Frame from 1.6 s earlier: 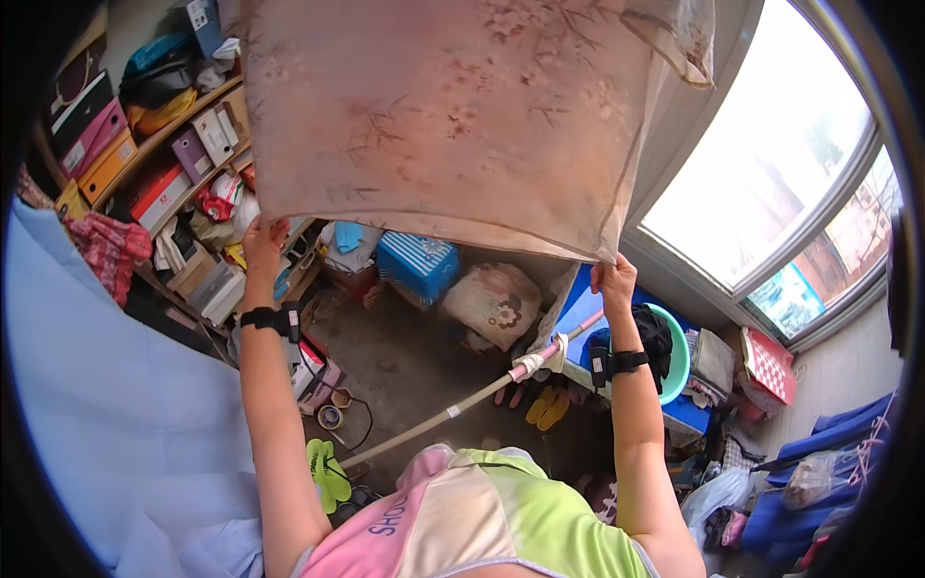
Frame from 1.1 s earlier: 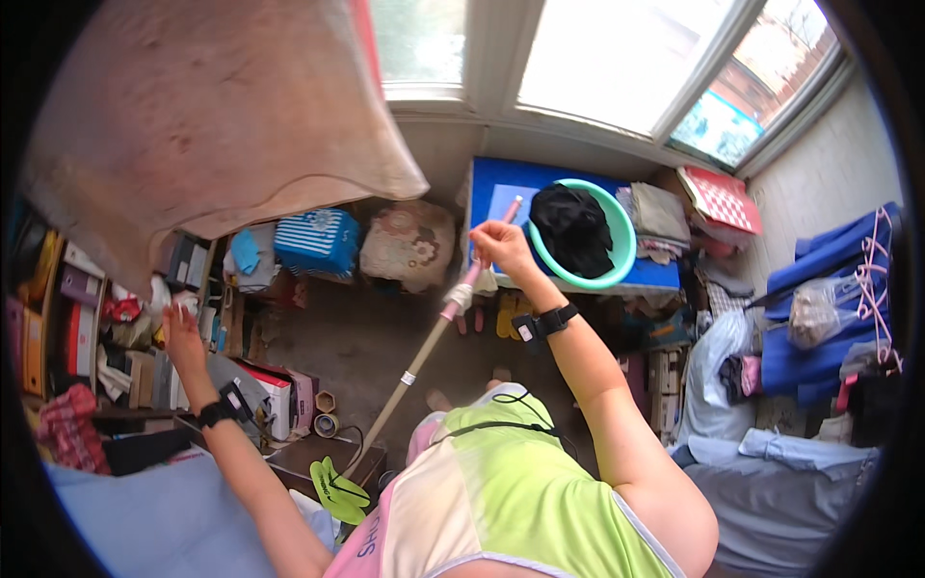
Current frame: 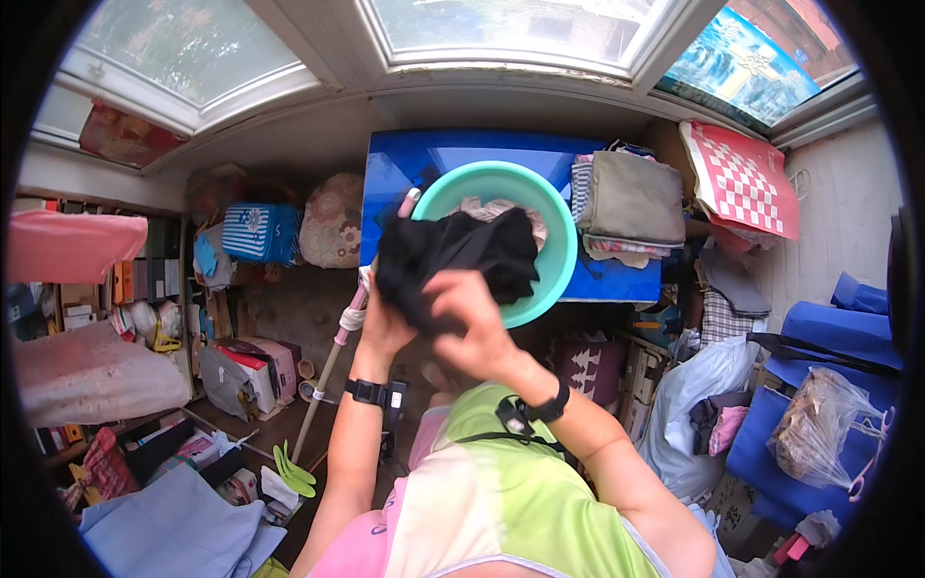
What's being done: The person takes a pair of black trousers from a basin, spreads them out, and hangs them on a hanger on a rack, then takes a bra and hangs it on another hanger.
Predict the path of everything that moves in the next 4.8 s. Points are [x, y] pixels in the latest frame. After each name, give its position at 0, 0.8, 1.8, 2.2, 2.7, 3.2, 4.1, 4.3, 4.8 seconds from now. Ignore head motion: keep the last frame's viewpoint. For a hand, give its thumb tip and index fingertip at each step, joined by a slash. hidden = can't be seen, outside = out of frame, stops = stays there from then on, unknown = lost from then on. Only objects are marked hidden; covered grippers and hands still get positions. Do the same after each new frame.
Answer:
black trousers: [451, 260] [365, 417] [452, 558] [466, 556] [443, 574] outside outside outside outside
left hand: [386, 279]/[415, 259] [384, 485]/[366, 435] [408, 532]/[381, 520] [464, 535]/[452, 524] outside outside outside outside outside
right hand: [443, 334]/[441, 309] [409, 382]/[391, 361] outside outside [422, 547]/[414, 550] outside outside outside [348, 571]/[347, 573]

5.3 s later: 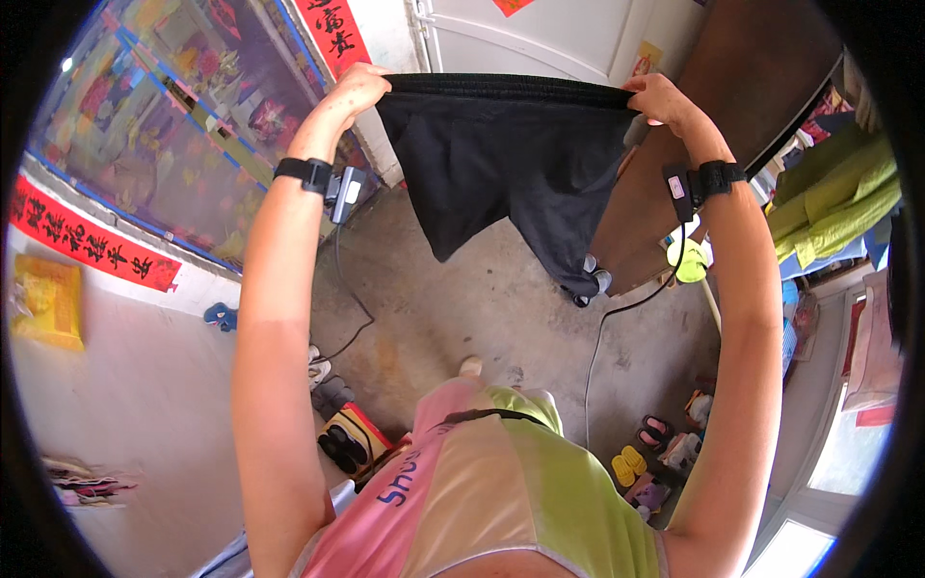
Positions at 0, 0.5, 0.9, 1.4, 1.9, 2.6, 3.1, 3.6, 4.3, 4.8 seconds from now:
black trousers: [506, 159] [471, 7] [538, 223] [555, 205] [560, 172] [545, 226] [547, 157] [562, 173] [563, 98] [540, 90]
left hand: [384, 90]/[399, 80] [326, 6]/outside [454, 178]/[463, 178] [483, 109]/[498, 121] [432, 69]/[433, 61] [439, 46]/[432, 53] [394, 46]/[405, 59] [515, 70]/[501, 25] unknown
right hand: [629, 100]/[618, 90] [715, 32]/[710, 2] [630, 182]/[614, 178] [670, 208]/[672, 181] [721, 153]/[713, 151] [689, 116]/[691, 125] [746, 125]/[730, 133] [629, 83]/[616, 91] [529, 321]/[526, 311] [589, 319]/[589, 312]

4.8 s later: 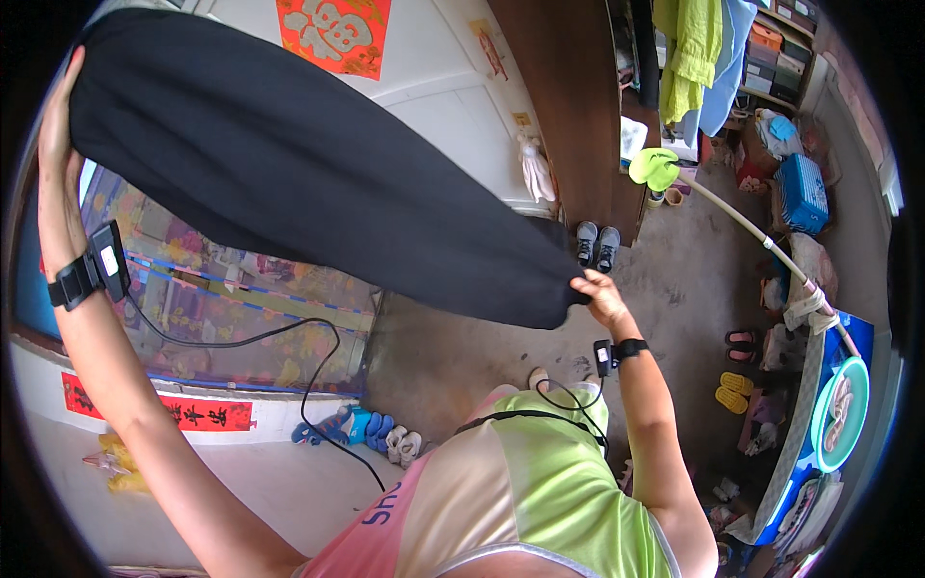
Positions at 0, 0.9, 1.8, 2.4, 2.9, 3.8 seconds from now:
black trousers: [318, 173] [352, 225] [400, 219] [399, 221] [347, 208] [423, 221]
right hand: [574, 281]/[572, 275] [696, 189]/[696, 192] [733, 195]/[733, 217] [727, 232]/[718, 220] [733, 204]/[738, 204] [745, 207]/[750, 228]

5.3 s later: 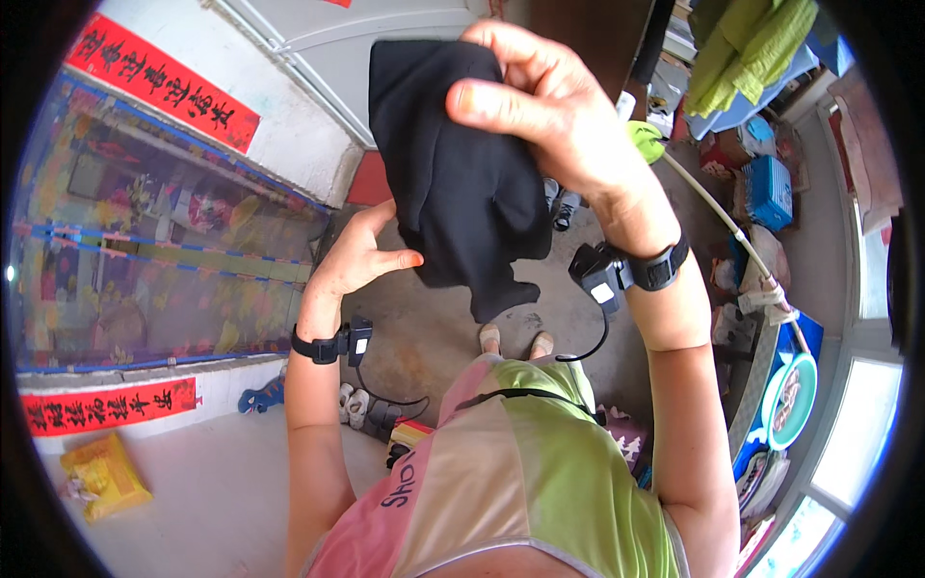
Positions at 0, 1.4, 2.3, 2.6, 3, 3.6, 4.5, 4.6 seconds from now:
black trousers: [462, 181] [334, 254] [307, 250] [342, 251] [509, 238] [555, 280] [522, 212] [454, 290]
right hand: [447, 96]/[439, 84] [576, 311]/[553, 322] [573, 318]/[550, 321] [601, 306]/[584, 310] [645, 314]/[633, 316] [691, 262]/[687, 261] [638, 224]/[639, 217] [759, 295]/[755, 289]

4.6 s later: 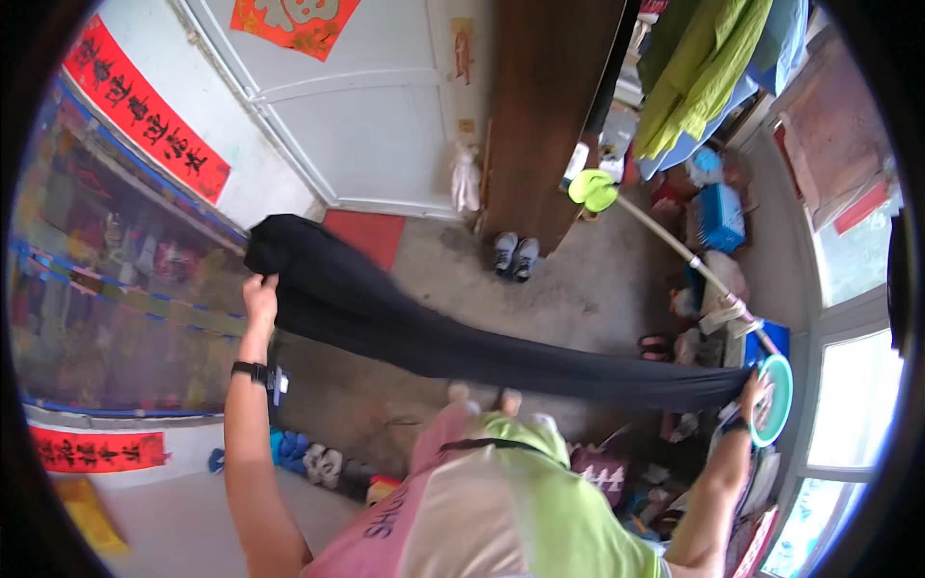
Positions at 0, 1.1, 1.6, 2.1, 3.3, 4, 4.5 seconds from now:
black trousers: [434, 340] [498, 326] [504, 358] [458, 320] [725, 314] [650, 423] [626, 493]
left hand: [270, 249]/[275, 244] [329, 225]/[333, 225] [340, 204]/[342, 207] [394, 238]/[400, 213] [463, 369]/[464, 360] [524, 343]/[527, 341] [556, 389]/[559, 390]
right hand: [719, 315]/[714, 311] [759, 391]/[756, 389] [707, 423]/[693, 420] [628, 402]/[638, 392] [750, 315]/[746, 311] [719, 424]/[716, 419] [706, 558]/[709, 548]

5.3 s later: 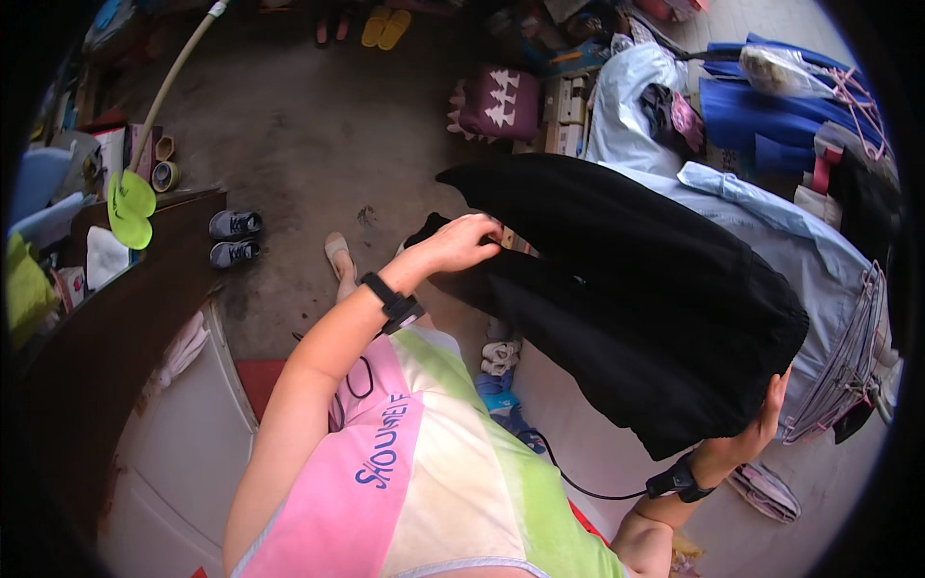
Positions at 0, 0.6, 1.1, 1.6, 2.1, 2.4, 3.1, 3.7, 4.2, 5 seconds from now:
black trousers: [643, 296] [644, 315] [604, 279] [589, 286] [595, 315] [577, 296] [506, 293] [604, 310] [640, 322] [669, 340]
left hand: [497, 245]/[499, 234] [572, 249]/[582, 250] [586, 224]/[549, 235] [530, 150]/[502, 182] [502, 181]/[482, 208] [469, 248]/[469, 258] [418, 282]/[421, 285] [516, 378]/[529, 365] [536, 325]/[531, 318] [658, 298]/[695, 270]
right hand: [774, 385]/[779, 346] [743, 384]/[752, 351] [710, 341]/[724, 330] [696, 327]/[698, 314] [690, 349]/[703, 335] [662, 357]/[678, 340] [610, 356]/[621, 341] [721, 376]/[728, 378] [734, 409]/[735, 403] [691, 374]/[716, 362]

